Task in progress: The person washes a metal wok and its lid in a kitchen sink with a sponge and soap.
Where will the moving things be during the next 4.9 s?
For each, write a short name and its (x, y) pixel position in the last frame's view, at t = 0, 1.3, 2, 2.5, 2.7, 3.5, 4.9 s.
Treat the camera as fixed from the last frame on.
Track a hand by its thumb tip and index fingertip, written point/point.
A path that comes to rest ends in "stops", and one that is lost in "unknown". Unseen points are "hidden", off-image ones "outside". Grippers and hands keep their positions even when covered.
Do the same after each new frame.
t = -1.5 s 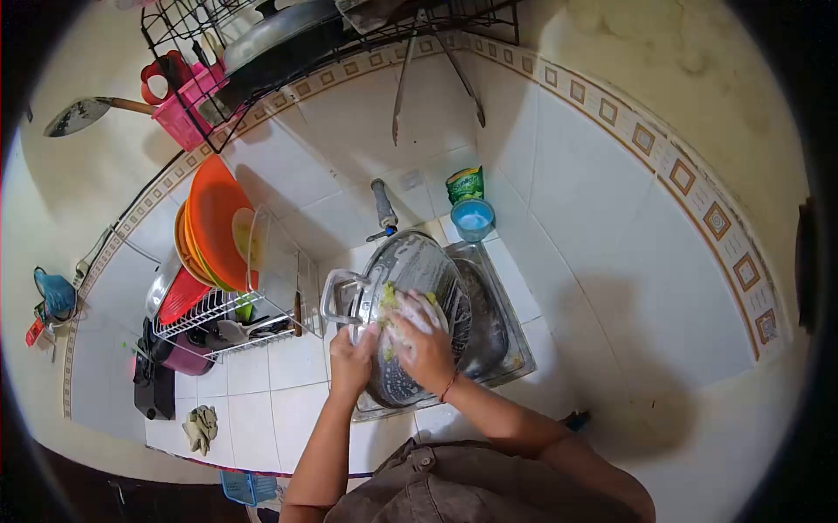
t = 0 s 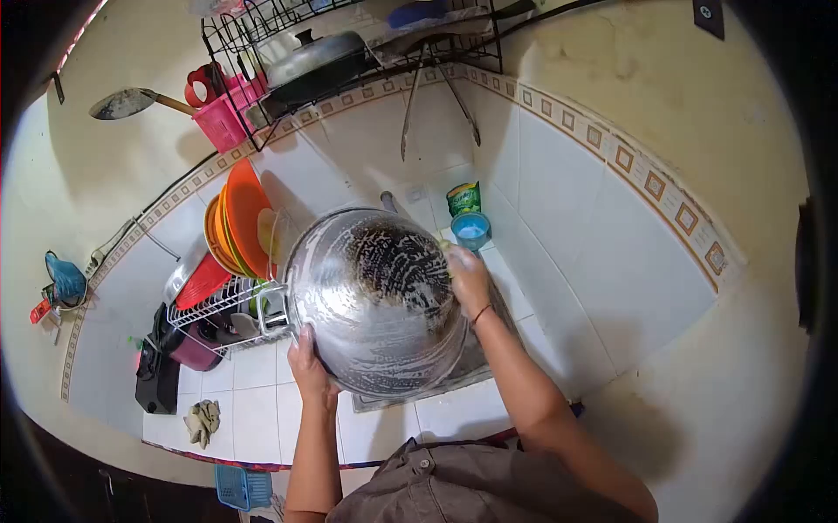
metal wok with two handles: (376, 298) (382, 300) (425, 335) stops
yellow-green sponge: (450, 251) hidden hidden (468, 234) stops
left hand: (304, 325)/(316, 315) (333, 357)/(333, 349) (444, 377)/(441, 373) (473, 369)/(470, 364) (478, 344)/(462, 343) (382, 237)/(388, 244) (414, 284)/(428, 289)
right hand: (448, 255)/(445, 250) (433, 293)/(417, 291) (472, 299)/(475, 297) (465, 224)/(469, 225) (464, 215)/(473, 211) (417, 282)/(415, 284) (422, 295)/(422, 292)

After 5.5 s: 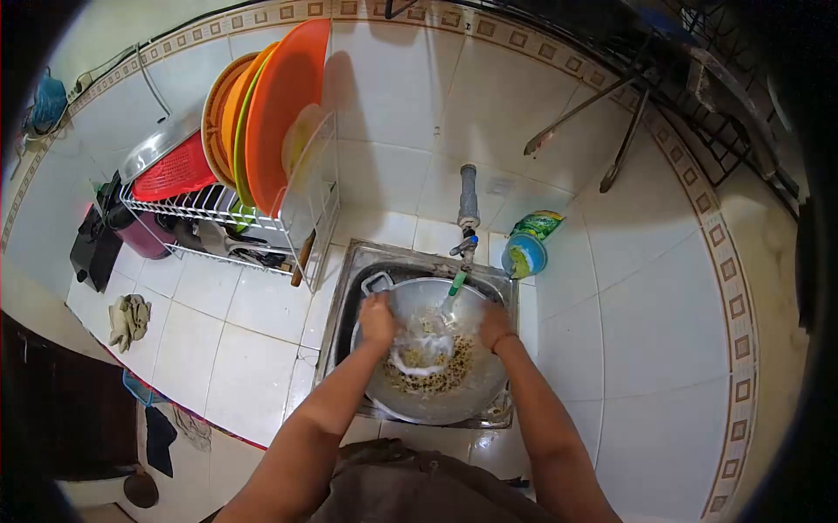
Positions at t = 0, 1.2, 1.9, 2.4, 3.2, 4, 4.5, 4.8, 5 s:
metal wok with two handles: (431, 350) (441, 316) (410, 307) (404, 316) (411, 351) (428, 368) (418, 346) (408, 313) (393, 307)
left hand: (390, 300)/(389, 295) (378, 326)/(377, 327) (356, 365)/(355, 345) (359, 377)/(358, 357) (352, 375)/(348, 365) (358, 377)/(357, 370) (358, 384)/(361, 373) (368, 373)/(370, 357) (359, 377)/(357, 358)
right hand: (480, 318)/(482, 307) (518, 317)/(526, 303) (370, 374)/(364, 350) (417, 351)/(419, 328) (421, 336)/(429, 312) (410, 326)/(423, 298) (436, 342)/(438, 316) (360, 357)/(356, 335) (409, 368)/(407, 347)

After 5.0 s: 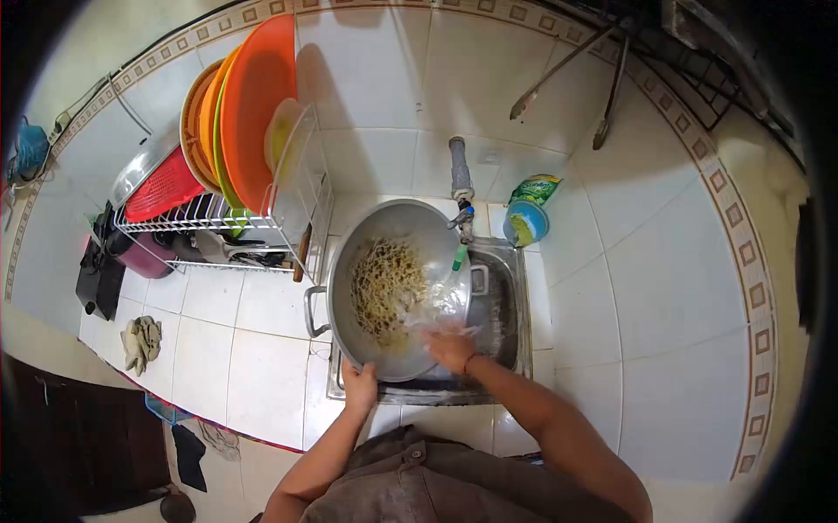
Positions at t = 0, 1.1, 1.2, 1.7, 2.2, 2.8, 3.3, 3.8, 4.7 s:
metal wok with two handles: (398, 290) (458, 325) (470, 320) (468, 345) (486, 323) (445, 300) (485, 336) (555, 323) (455, 350)
left hand: (372, 365)/(368, 345) (396, 359)/(400, 359) (398, 343)/(396, 342) (454, 346)/(460, 313) (419, 292)/(412, 267) (350, 246)/(352, 256) (381, 332)/(382, 337) (423, 300)/(432, 313) (380, 313)/(391, 314)
right hand: (423, 350)/(418, 329) (510, 363)/(507, 347) (515, 368)/(522, 343) (487, 406)/(508, 373) (514, 394)/(520, 377) (484, 361)/(486, 348) (563, 344)/(561, 341) (631, 355)/(645, 317) (512, 406)/(498, 389)

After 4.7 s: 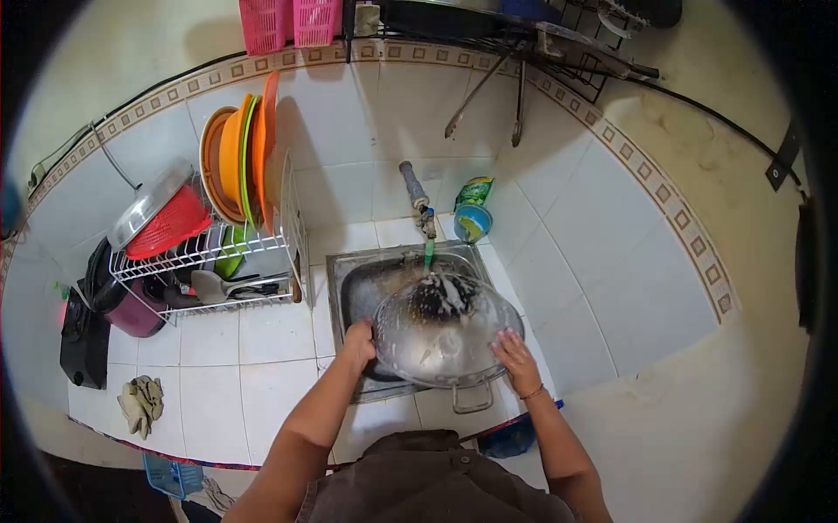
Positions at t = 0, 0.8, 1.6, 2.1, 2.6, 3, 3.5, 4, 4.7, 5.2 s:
metal wok with two handles: (445, 329) (441, 332) (465, 312) (467, 308) (450, 321) (427, 328) (417, 326) (434, 322) (456, 324) (447, 326)
left hand: (372, 320)/(380, 320) (366, 331)/(374, 327) (397, 290)/(405, 295) (394, 300)/(406, 311) (382, 282)/(389, 296) (359, 295)/(363, 309) (342, 309)/(353, 322) (362, 310)/(371, 318) (419, 280)/(415, 278) (394, 274)/(379, 272)
right hand: (508, 359)/(492, 346) (514, 329)/(501, 337) (546, 311)/(529, 315) (541, 310)/(529, 313) (529, 306)/(514, 314) (494, 296)/(492, 309) (464, 290)/(465, 290) (480, 271)/(481, 285) (523, 286)/(516, 299) (510, 285)/(504, 297)

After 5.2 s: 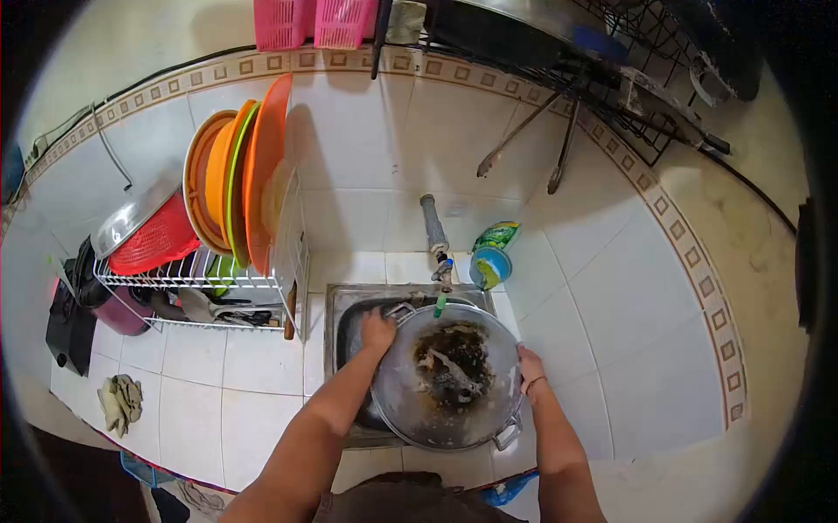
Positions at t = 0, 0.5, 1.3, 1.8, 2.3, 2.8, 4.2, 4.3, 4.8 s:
metal wok with two handles: (446, 377) (423, 369) (418, 396) (391, 392) (389, 381) (407, 376) (412, 374) (416, 370) (406, 375)
left hand: (399, 314)/(382, 308) (360, 321)/(359, 340) (333, 367)/(345, 378) (310, 402)/(332, 409) (321, 400)/(345, 411) (355, 387)/(375, 394) (363, 384)/(381, 378) (380, 379)/(395, 372) (343, 382)/(361, 366)
right hand: (521, 342)/(512, 353) (482, 323)/(480, 327) (487, 360)/(484, 363) (434, 332)/(427, 334) (425, 311)/(422, 312) (433, 311)/(422, 306) (447, 311)/(445, 314) (445, 318)/(436, 317) (438, 359)/(426, 356)

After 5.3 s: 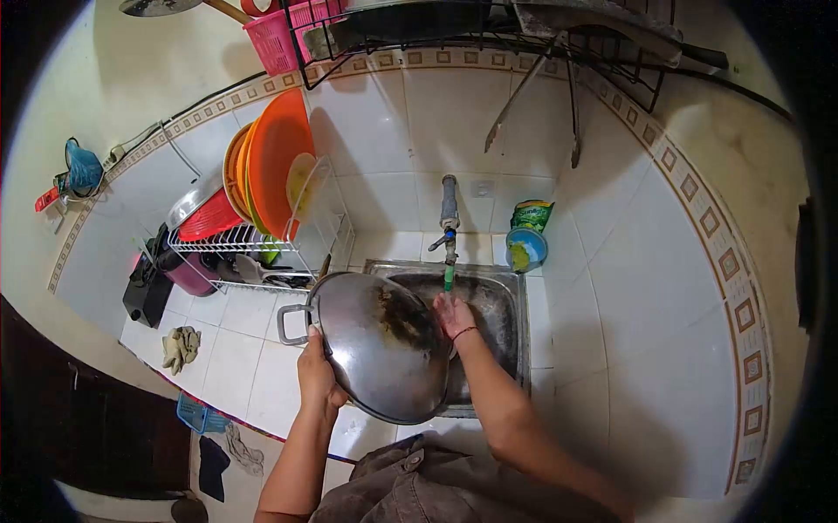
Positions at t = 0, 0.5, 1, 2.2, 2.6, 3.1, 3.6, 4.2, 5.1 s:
metal wok with two handles: (386, 339) (385, 345) (394, 345) (384, 350) (387, 349) (369, 351) (372, 342) (396, 338) (424, 350)
right hand: (451, 295)/(445, 295) (447, 286)/(444, 284) (368, 298)/(367, 277) (445, 289)/(442, 287) (365, 293)/(365, 276) (445, 312)/(440, 314) (448, 292)/(444, 292) (362, 312)/(358, 299) (505, 331)/(494, 334)

